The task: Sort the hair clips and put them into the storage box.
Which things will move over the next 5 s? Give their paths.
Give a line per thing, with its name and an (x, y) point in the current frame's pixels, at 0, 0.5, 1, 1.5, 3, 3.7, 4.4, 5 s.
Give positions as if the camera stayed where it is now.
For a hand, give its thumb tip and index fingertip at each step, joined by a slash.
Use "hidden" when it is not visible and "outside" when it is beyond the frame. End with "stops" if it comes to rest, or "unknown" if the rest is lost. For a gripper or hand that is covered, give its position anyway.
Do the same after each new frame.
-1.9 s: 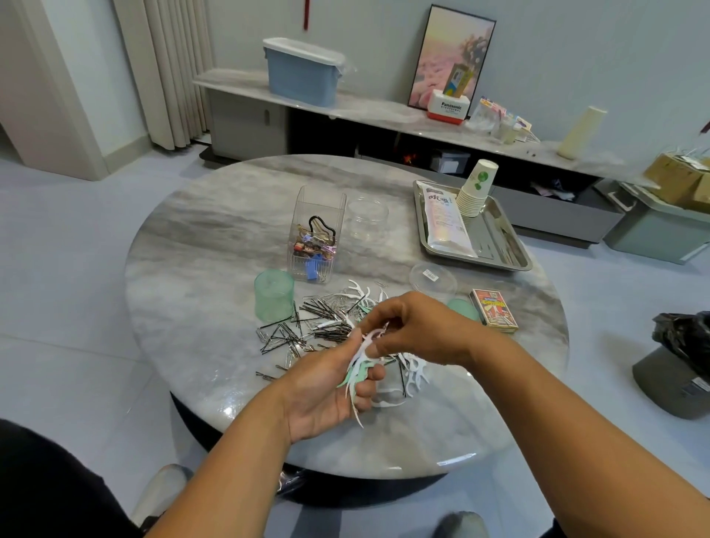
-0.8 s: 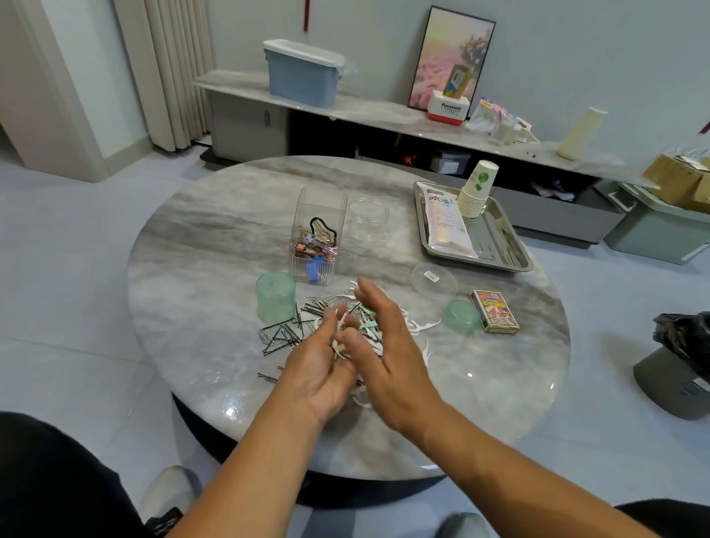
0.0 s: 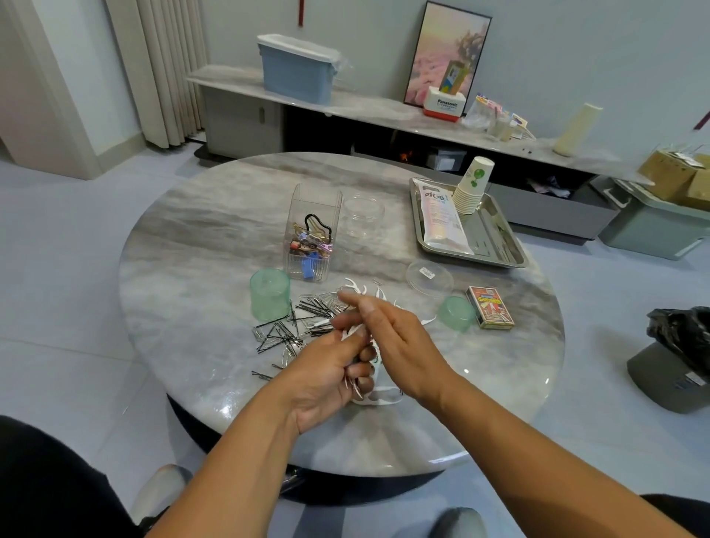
bunch of white and green floss picks: (357, 355) (338, 341) (345, 354) (346, 359) (349, 372) (346, 364) (352, 358) (341, 349)
left hand: (372, 327)/(372, 337) (331, 302)/(355, 310) (338, 318)/(362, 320) (315, 317)/(358, 324) (357, 322)/(373, 347) (359, 329)/(359, 316) (330, 314)/(367, 319) (321, 305)/(344, 304)
right hand: (367, 300)/(342, 294) (390, 361)/(424, 356) (404, 359)/(418, 335) (421, 351)/(421, 356) (367, 344)/(359, 338) (390, 300)/(383, 299) (390, 300)/(396, 277) (354, 313)/(350, 298)

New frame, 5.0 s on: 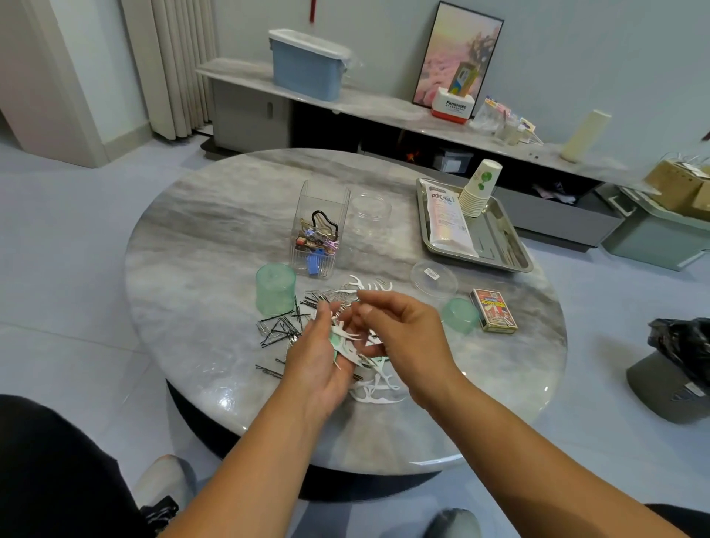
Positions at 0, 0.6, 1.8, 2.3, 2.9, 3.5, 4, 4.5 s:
bunch of white and green floss picks: (345, 346) (334, 353) (343, 360) (336, 358) (331, 370) (318, 346) (333, 354) (342, 359)
white floss pick: hidden (425, 353) (428, 378) (428, 362) hidden hidden hidden hidden
left hand: (327, 302)/(349, 301) (333, 306)/(349, 319) (334, 320)/(360, 324) (322, 316)/(355, 315) (326, 314)/(360, 316) (310, 303)/(329, 305) (322, 313)/(346, 315) (325, 315)/(356, 315)
right hand: (360, 310)/(357, 296) (406, 363)/(432, 342) (417, 375)/(438, 371) (426, 357)/(436, 359) (339, 353)/(327, 346) (368, 374)/(391, 376) (372, 332)/(381, 339) (354, 330)/(360, 342)

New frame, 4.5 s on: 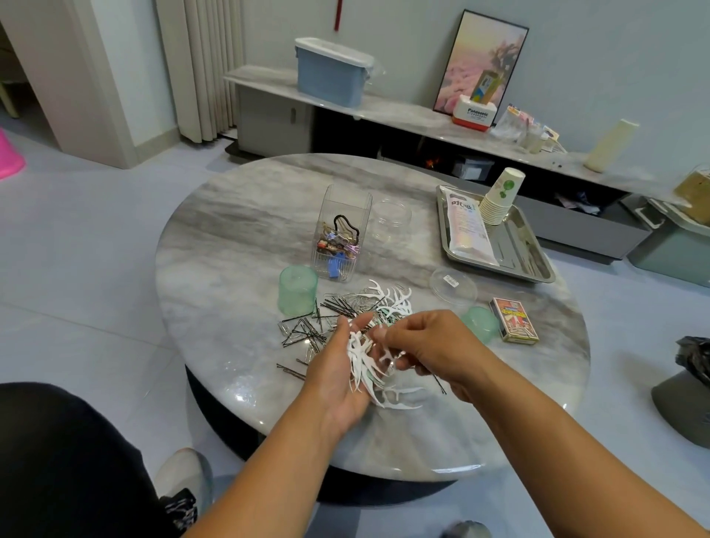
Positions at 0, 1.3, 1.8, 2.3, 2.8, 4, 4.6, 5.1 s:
bunch of white and green floss picks: (362, 362) (334, 356) (353, 361) (313, 339) (320, 350) (312, 352) (324, 346) (328, 343)
white floss pick: hidden hidden (365, 411) (368, 408) (373, 338) hidden hidden hidden
white floss pick: hidden hidden (344, 426) (344, 426) (344, 426) hidden (331, 319) hidden
left hand: (346, 318)/(376, 319) (321, 313)/(341, 315) (337, 315)/(366, 317) (302, 303)/(321, 302) (306, 311)/(333, 312) (298, 314)/(321, 316) (302, 310)/(330, 306) (306, 303)/(329, 304)
right hand: (376, 334)/(380, 346) (400, 390)/(403, 390) (371, 348)/(380, 353) (373, 419)/(363, 398) (382, 345)/(388, 342) (359, 368)/(356, 372) (344, 333)/(341, 337) (341, 346)/(347, 353)

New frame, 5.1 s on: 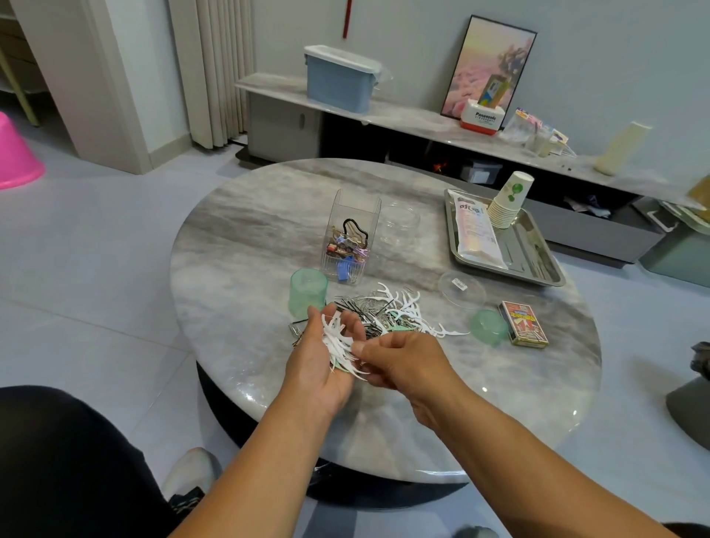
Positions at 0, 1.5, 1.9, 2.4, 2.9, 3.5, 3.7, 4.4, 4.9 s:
bunch of white and green floss picks: (338, 345) (340, 340) (348, 333) (363, 333) (364, 337) (369, 328) (374, 326) (391, 323) (399, 322)
white floss pick: hidden (373, 313) (352, 321) hidden hidden hidden hidden hidden hidden
left hand: (317, 306)/(339, 306) (327, 300)/(344, 301) (319, 297)/(354, 299) (348, 313)/(367, 312) (340, 312)/(348, 293) (362, 309)/(367, 293) (369, 311)/(363, 290) (370, 287)/(408, 299) (388, 297)/(375, 276)
right hand: (351, 348)/(357, 354) (394, 335)/(411, 333) (355, 326)/(380, 347) (370, 325)/(370, 337) (377, 331)/(359, 341) (375, 323)/(360, 330) (386, 319)/(366, 335) (397, 309)/(387, 327) (400, 307)/(385, 321)

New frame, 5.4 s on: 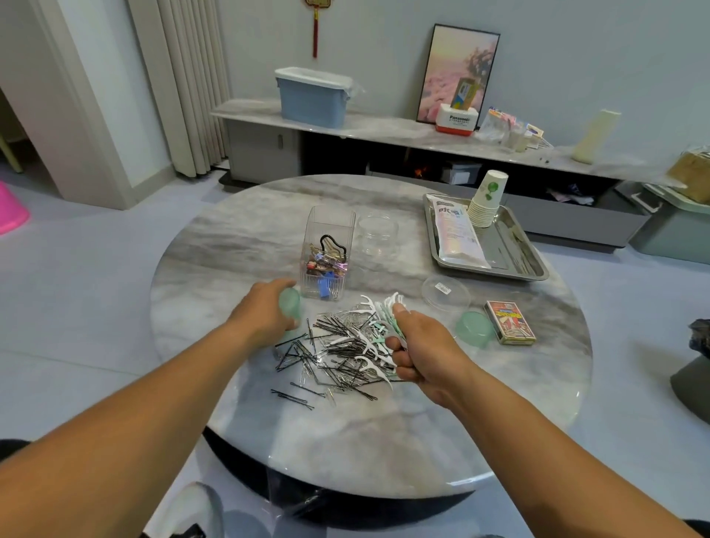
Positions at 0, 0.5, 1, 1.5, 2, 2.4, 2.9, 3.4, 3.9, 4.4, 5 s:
bunch of white and green floss picks: (390, 317) (370, 301) (365, 336) (359, 322) (368, 334) (372, 334) (381, 326) (383, 332) (366, 324) (284, 315) (307, 319)
translucent green plastic jar: (287, 305) (327, 320) (345, 335) (346, 325) (361, 334) (364, 335) (369, 329) (378, 338) (364, 332) (278, 320) (300, 318)
left hand: (302, 324)/(293, 281) (328, 290)/(345, 318) (348, 300)/(376, 329) (337, 296)/(368, 317) (358, 308)/(383, 327) (368, 309)/(392, 323) (362, 293)/(395, 312) (384, 300)/(398, 324) (392, 356)/(377, 313) (291, 348)/(280, 299) (310, 346)/(300, 293)
right hand: (395, 304)/(385, 319) (364, 298)/(366, 318) (359, 333)/(379, 351) (367, 303)/(373, 324) (389, 309)/(393, 329) (386, 289)/(399, 314) (409, 290)/(394, 282) (399, 286)/(392, 276) (391, 275)/(368, 265) (427, 354)/(428, 340) (382, 351)/(387, 351)

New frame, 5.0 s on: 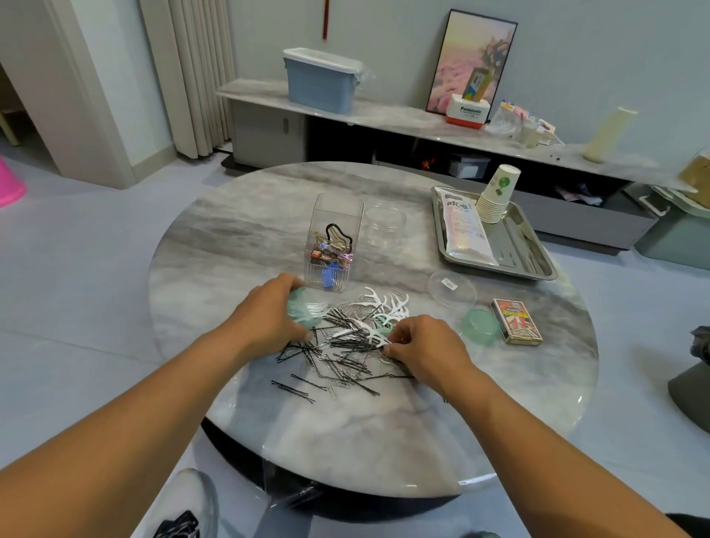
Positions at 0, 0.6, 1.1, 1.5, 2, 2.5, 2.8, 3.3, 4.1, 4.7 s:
bunch of white and green floss picks: (311, 310) (345, 319) (364, 335) (364, 324) (358, 319) (350, 313) (349, 312) (328, 299) (288, 298) (274, 301)
translucent green plastic jar: (304, 308) (336, 317) (359, 334) (357, 325) (356, 320) (345, 314) (347, 312) (322, 304) (277, 297) (260, 299)
white floss pick: (377, 337) (413, 322) (373, 326) (397, 284) (391, 290) (372, 309) (394, 297) (409, 304) (413, 319) (398, 331)
left hand: (314, 337)/(304, 283) (350, 345)/(346, 290) (375, 364)/(372, 309) (380, 351)/(364, 304) (378, 349)/(360, 299) (366, 341)/(354, 289) (362, 335)/(358, 279) (336, 328)/(319, 271) (284, 327)/(278, 268) (397, 328)/(398, 329)
right hand: (387, 346)/(391, 346) (409, 311)/(413, 317) (366, 321)/(378, 325) (398, 281)/(396, 292) (394, 284)/(390, 296) (376, 306)/(375, 310) (383, 301)/(382, 295) (412, 307)/(411, 303) (416, 320)/(420, 324) (400, 319)/(398, 319)

